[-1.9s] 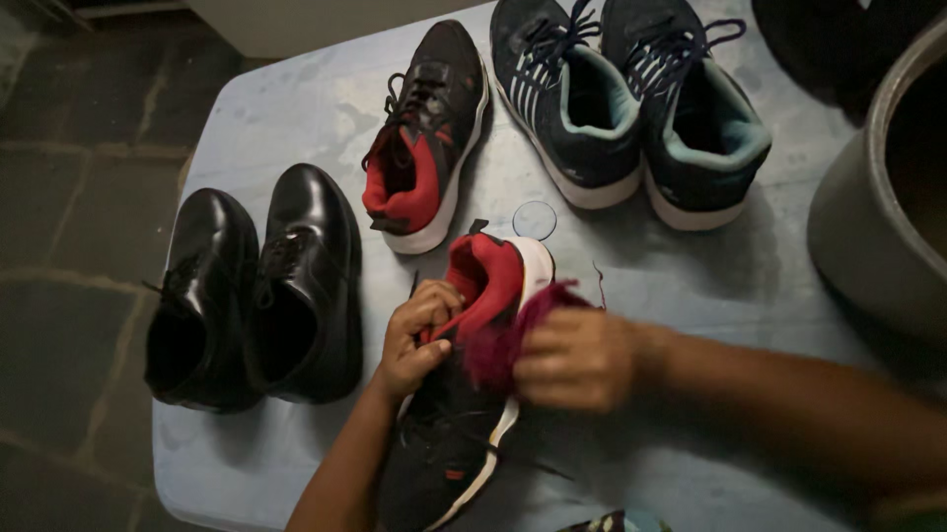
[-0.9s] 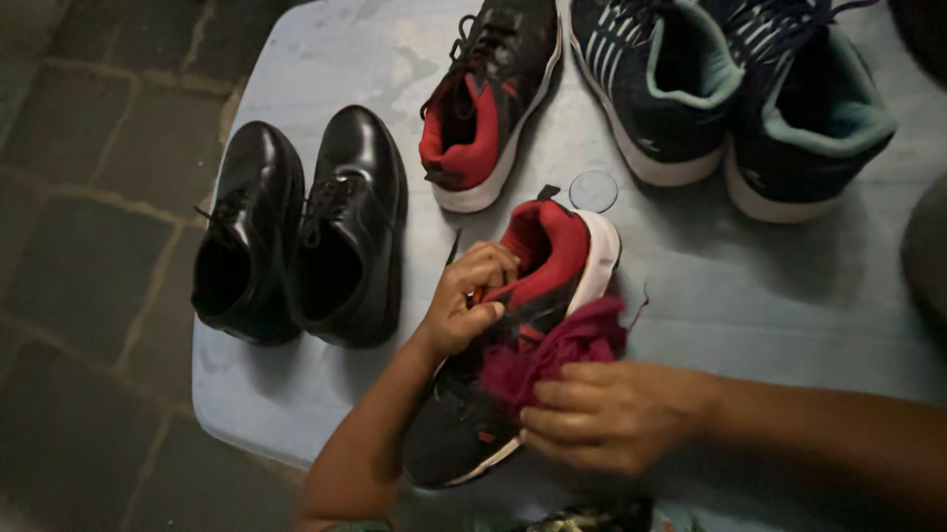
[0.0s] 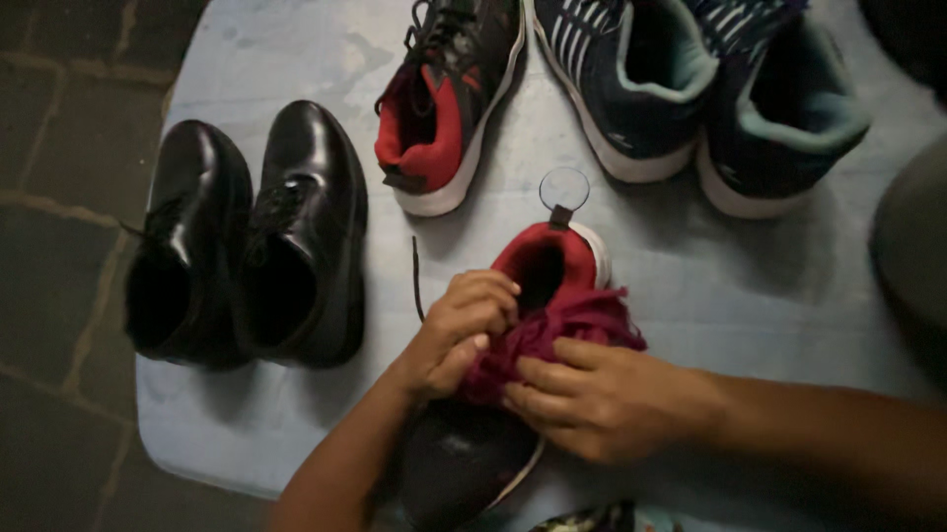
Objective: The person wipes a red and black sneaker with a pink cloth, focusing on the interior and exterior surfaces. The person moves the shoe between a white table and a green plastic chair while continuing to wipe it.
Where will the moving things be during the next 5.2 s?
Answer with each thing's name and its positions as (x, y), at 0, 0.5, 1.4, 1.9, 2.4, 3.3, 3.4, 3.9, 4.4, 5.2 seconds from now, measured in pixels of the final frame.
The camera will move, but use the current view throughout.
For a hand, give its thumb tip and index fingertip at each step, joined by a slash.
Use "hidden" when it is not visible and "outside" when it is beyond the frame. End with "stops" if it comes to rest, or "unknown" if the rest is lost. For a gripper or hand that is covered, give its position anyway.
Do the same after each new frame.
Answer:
red and black sneaker: (506, 369) (490, 372) (483, 374) (484, 384) (486, 388) (494, 375) (482, 377) (479, 348) (470, 362) (477, 356)
pink cloth: (550, 337) (524, 343) (612, 222) (552, 283) (526, 323) (578, 254) (560, 315) (598, 205) (541, 289) (579, 275)
left hand: (486, 346)/(497, 335) (473, 333)/(489, 326) (465, 326)/(484, 314) (471, 339)/(499, 315) (471, 326)/(496, 313) (474, 334)/(502, 319) (465, 330)/(493, 316) (446, 297)/(474, 292) (485, 323)/(487, 301) (491, 327)/(492, 301)
right hand: (554, 430)/(522, 409) (567, 444)/(512, 419) (613, 298)/(596, 283) (577, 356)/(537, 344) (559, 394)/(511, 384) (585, 327)/(544, 310) (576, 393)/(536, 398) (612, 235)/(580, 201) (562, 358)/(511, 349) (574, 337)/(552, 314)

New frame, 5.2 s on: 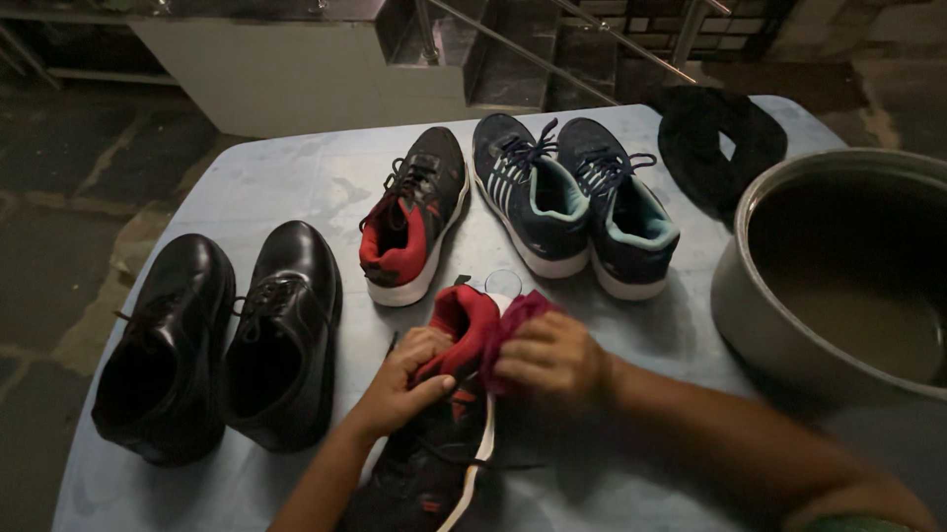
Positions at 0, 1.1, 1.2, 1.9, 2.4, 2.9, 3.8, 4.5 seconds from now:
red and black sneaker: (441, 414) (456, 433) (447, 437) (434, 441) (434, 435) (433, 436) (432, 427) (451, 407)
pink cloth: (518, 332) (503, 317) (494, 344) (487, 351) (491, 329) (514, 324) (522, 338) (555, 338)
left hand: (452, 385)/(452, 366) (467, 419)/(474, 392) (459, 415)/(472, 381) (453, 407)/(468, 377) (454, 404)/(464, 371) (459, 404)/(463, 380) (415, 397)/(420, 381) (431, 418)/(427, 362)
right hand: (518, 384)/(500, 362) (516, 343)/(512, 320) (493, 402)/(480, 400) (507, 401)/(484, 396) (537, 350)/(508, 335) (545, 354)/(527, 346) (533, 352)/(528, 332) (543, 430)/(495, 390)

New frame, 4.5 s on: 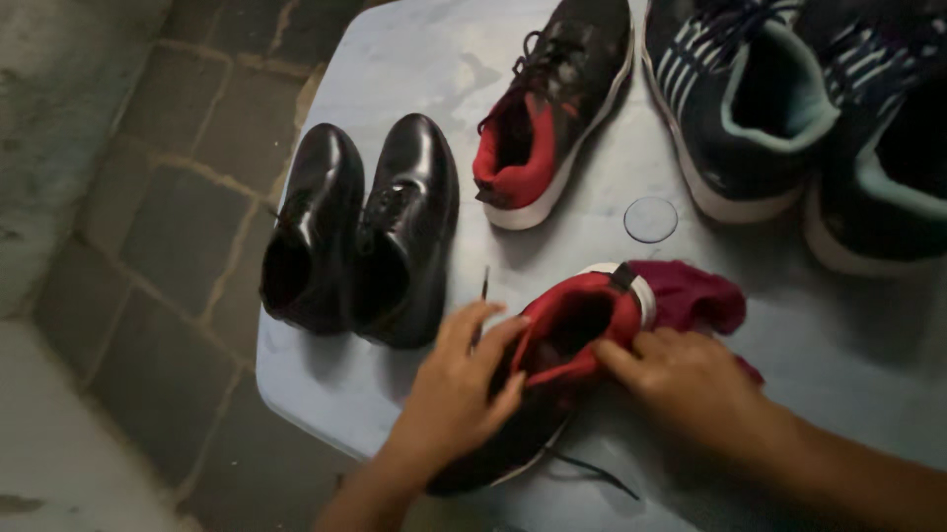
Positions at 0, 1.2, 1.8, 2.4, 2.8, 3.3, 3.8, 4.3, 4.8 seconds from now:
red and black sneaker: (536, 372) (546, 395) (517, 424) (538, 435) (542, 437) (553, 411) (555, 415) (563, 412) (563, 408)
pink cloth: (692, 303) (667, 290) (661, 307) (609, 345) (520, 329) (501, 347) (512, 358) (583, 297) (524, 335)
left hand: (515, 375)/(516, 321) (526, 406)/(525, 397) (515, 455)/(511, 442) (536, 471)/(511, 471) (528, 474)/(508, 474) (536, 421)/(520, 418) (531, 446)/(523, 431) (536, 451)/(521, 438) (538, 449)/(525, 430)
right hand: (647, 404)/(598, 347) (655, 444)/(617, 317) (633, 398)/(609, 326) (650, 398)/(628, 384) (544, 379)/(499, 370) (535, 347)/(486, 343) (570, 350)/(537, 356) (587, 302)/(580, 289) (569, 354)/(546, 364)

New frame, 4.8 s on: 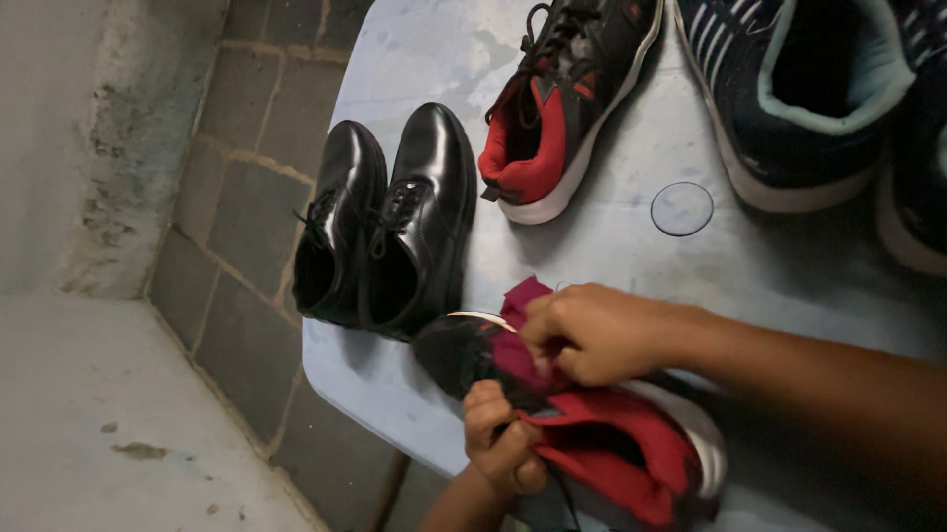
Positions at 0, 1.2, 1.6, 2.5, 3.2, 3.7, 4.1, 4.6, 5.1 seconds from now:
pink cloth: (525, 340) (530, 371) (531, 321) (538, 354) (555, 305) (535, 332) (512, 341) (582, 274) (548, 326)
left hand: (539, 457)/(531, 433) (540, 438)/(534, 419) (539, 437)/(532, 419) (524, 421)/(529, 409) (497, 387)/(482, 367) (469, 341)/(466, 347) (457, 315)/(463, 322) (483, 308)/(472, 316) (488, 321)/(463, 291)
right hand: (572, 361)/(549, 370) (555, 411)/(544, 371) (567, 359)/(555, 340) (602, 366)/(556, 374) (615, 329)/(567, 331) (595, 360)/(561, 358) (558, 370)/(525, 365) (598, 365)/(576, 343) (595, 369)/(576, 347)

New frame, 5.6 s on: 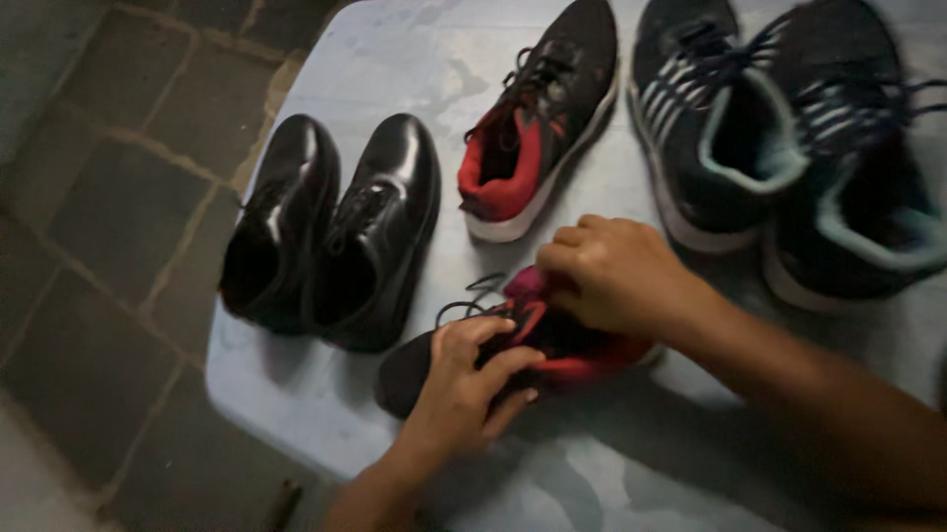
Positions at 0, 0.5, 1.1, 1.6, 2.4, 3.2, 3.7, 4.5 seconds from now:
red and black sneaker: (515, 355) (523, 350) (521, 350) (521, 350) (517, 351) (531, 375) (508, 431) (430, 378)
pink cloth: (533, 285) (545, 270) (591, 281) (597, 279) (562, 266) (507, 307) (515, 347) (495, 324)
left hand: (532, 395)/(533, 356) (529, 412)/(525, 389) (527, 403)/(513, 381) (527, 403)/(515, 382) (525, 401)/(514, 381) (530, 429)/(536, 410) (470, 480)/(489, 455) (455, 441)/(447, 425)
right hand: (557, 297)/(551, 271) (558, 282)/(555, 253) (547, 366)/(543, 355) (544, 363)/(540, 347) (593, 315)/(582, 299) (551, 302)/(524, 297) (518, 374)/(496, 367) (509, 377)/(486, 350)

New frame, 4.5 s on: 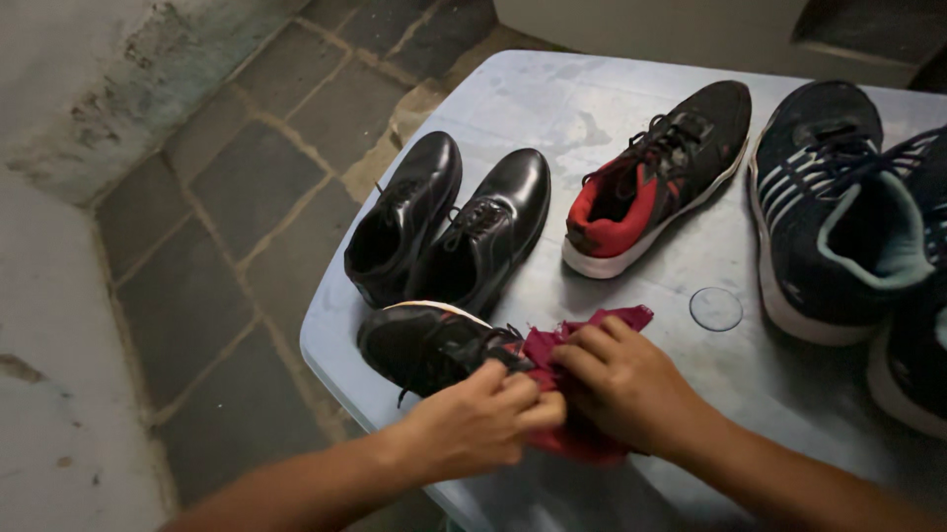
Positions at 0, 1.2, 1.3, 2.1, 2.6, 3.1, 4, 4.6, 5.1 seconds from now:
red and black sneaker: (496, 377) (536, 383) (538, 364) (526, 349) (534, 353) (535, 355) (571, 355) (565, 353) (561, 357)
pink cloth: (570, 343) (618, 322) (661, 301) (617, 318) (644, 270) (625, 313) (615, 286) (630, 296) (637, 321)
left hand: (506, 439)/(501, 423) (506, 370)/(515, 352) (506, 364)/(509, 347) (498, 339)/(505, 330) (504, 351)/(515, 341) (511, 344)/(517, 332) (568, 338)/(566, 316) (562, 333)/(561, 320) (562, 340)/(555, 328)
right hand: (570, 395)/(557, 362) (651, 358)/(651, 330) (676, 318)/(689, 299) (563, 377)/(558, 357) (652, 292)/(656, 260) (579, 366)/(565, 337) (619, 314)/(618, 295) (624, 321)/(626, 310) (582, 363)/(582, 351)

